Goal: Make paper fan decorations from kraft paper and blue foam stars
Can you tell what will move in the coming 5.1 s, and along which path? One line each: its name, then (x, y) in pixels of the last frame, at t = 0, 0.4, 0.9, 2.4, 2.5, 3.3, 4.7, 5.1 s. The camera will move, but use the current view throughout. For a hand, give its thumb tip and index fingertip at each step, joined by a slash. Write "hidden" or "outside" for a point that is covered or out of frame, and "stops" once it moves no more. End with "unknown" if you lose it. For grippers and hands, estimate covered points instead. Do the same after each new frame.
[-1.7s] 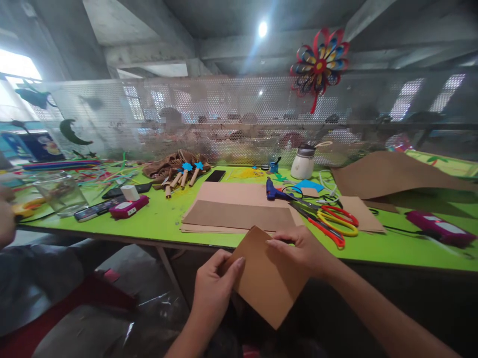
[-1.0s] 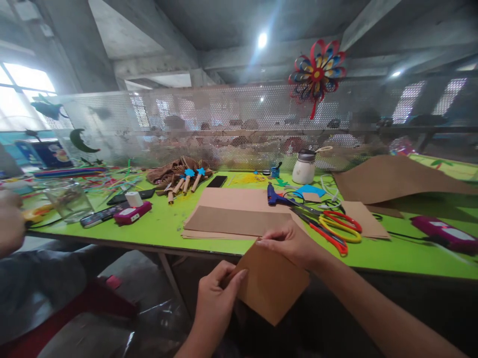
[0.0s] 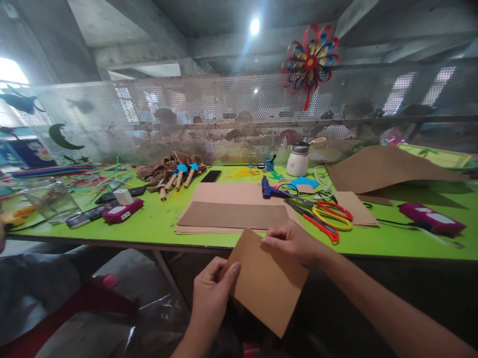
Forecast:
folded kraft paper square: (267, 282) (248, 270) (255, 256) (246, 228) (247, 227) (249, 228) (262, 235) (261, 234)
red and black utility knife: (314, 220) (314, 220) (314, 220) (301, 211) (306, 210) (304, 232) (323, 259) (322, 261)
left hand: (241, 265)/(235, 277) (226, 255)/(221, 264) (228, 252)/(225, 263) (254, 203)/(252, 212) (254, 202)/(253, 212) (255, 204)/(255, 213) (275, 217)/(271, 218) (278, 240)/(277, 241)
right hand: (264, 244)/(269, 253) (271, 246)/(272, 255) (274, 230)/(279, 241) (312, 218)/(317, 220) (315, 217)/(318, 218) (313, 243)/(303, 231) (333, 270)/(316, 255) (332, 273)/(315, 257)

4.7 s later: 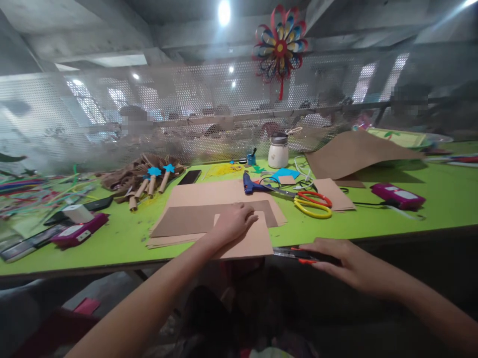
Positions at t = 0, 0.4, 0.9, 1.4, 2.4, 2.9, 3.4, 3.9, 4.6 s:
red and black utility knife: (305, 256) (303, 258) (300, 256) (296, 263) (270, 267) (263, 267) (249, 272) (219, 308) (305, 276)
left hand: (257, 216)/(253, 216) (259, 241)/(260, 241) (254, 242)/(261, 230) (254, 240)/(261, 230) (254, 238)/(260, 232) (231, 237)/(242, 230) (232, 236)/(242, 229) (231, 236)/(241, 230) (236, 253)/(237, 249)
right hand: (316, 265)/(299, 250) (315, 267)/(298, 252) (309, 265)/(290, 250) (311, 273)/(290, 258) (276, 276)/(262, 260) (268, 275)/(255, 258) (257, 280)/(242, 264) (244, 314)/(225, 297) (317, 294)/(302, 271)

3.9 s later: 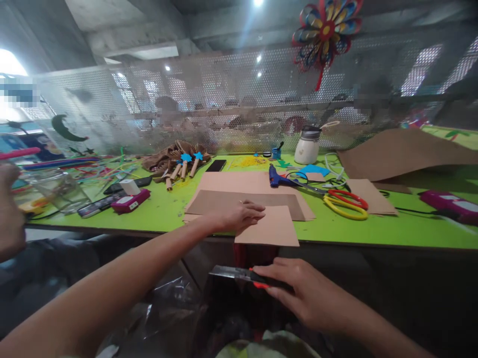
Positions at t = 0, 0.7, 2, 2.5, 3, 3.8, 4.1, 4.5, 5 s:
red and black utility knife: (252, 277) (333, 268) hidden hidden (367, 273) (343, 249) stops
left hand: (258, 221)/(267, 217) (262, 236)/(263, 233) (252, 210)/(254, 211) (249, 211)/(249, 214) (254, 209)/(254, 214) (285, 213)/(290, 208) (285, 219)/(293, 216) stops
right hand: (273, 287)/(255, 270) (345, 286)/(329, 263) unknown

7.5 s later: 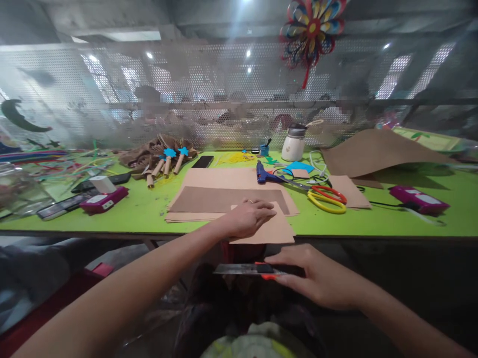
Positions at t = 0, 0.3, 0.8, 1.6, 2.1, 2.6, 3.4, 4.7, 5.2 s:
folded kraft paper square: (262, 224) (261, 222) (257, 225) (259, 211) (292, 189) (309, 183) (334, 175) stops
red and black utility knife: (258, 270) (331, 212) (289, 199) (298, 203) (298, 203) (298, 203) (320, 180) hidden (318, 185)
long dark brown kraft paper strip: (228, 200) (228, 200) (228, 200) (228, 200) (228, 200) (228, 200) (228, 200) (246, 205) (255, 221)
left hand: (270, 217)/(278, 216) (266, 213)/(267, 204) (263, 218)/(257, 197) (271, 192)/(273, 184) (266, 168)/(268, 158) (251, 168)/(254, 166) (260, 192)/(255, 191) (252, 169)/(254, 163) (243, 182)/(245, 183)
right hand: (280, 283)/(262, 268) (339, 221)/(330, 211) (296, 203)/(292, 196) (305, 190)/(299, 185) (314, 173)/(311, 171) unknown

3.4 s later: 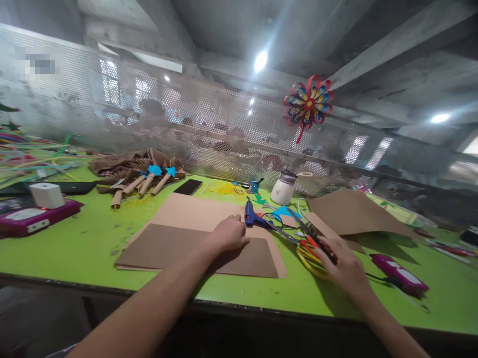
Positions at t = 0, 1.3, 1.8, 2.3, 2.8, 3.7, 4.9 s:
long dark brown kraft paper strip: (198, 250) (241, 269) (244, 287) (240, 282) (246, 276) (250, 271) (249, 272)
left hand: (251, 239)/(244, 236) (256, 224)/(257, 215) (239, 233)/(240, 232) (244, 217)/(241, 220) (247, 223)/(246, 222) (249, 220)/(249, 218) (250, 222)/(253, 219)
right hand: (316, 250)/(313, 240) (288, 222)/(286, 219) unknown

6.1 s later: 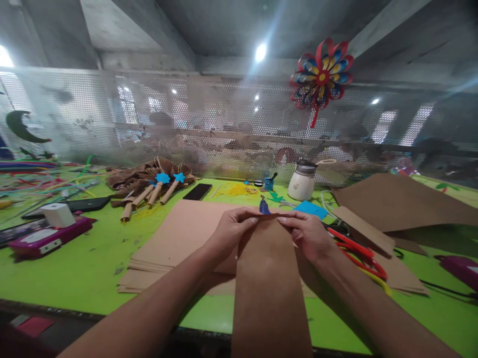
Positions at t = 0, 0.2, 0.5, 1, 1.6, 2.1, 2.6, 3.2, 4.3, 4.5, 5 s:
long dark brown kraft paper strip: (270, 286) (270, 286) (264, 284) (278, 290) (276, 293) (264, 294) (271, 302) (276, 299) (279, 298) (279, 297) (276, 296)
left hand: (259, 221)/(265, 215) (258, 219)/(262, 213) (253, 216)/(255, 213) (258, 226)/(266, 216) (255, 227)/(263, 217) (253, 226)/(259, 220) (264, 230)/(261, 242) (267, 228)/(254, 242) (266, 230)/(259, 242) (265, 229)/(259, 242) (263, 227)/(257, 238)
right hand: (280, 219)/(280, 214) (283, 217)/(285, 213) (294, 208)/(295, 206) (278, 224)/(273, 214) (278, 223)/(277, 217) (280, 226)/(277, 221) (274, 235)/(269, 234) (274, 227)/(269, 230) (268, 229)/(271, 233) (267, 229)/(271, 232) (274, 222)/(276, 231)

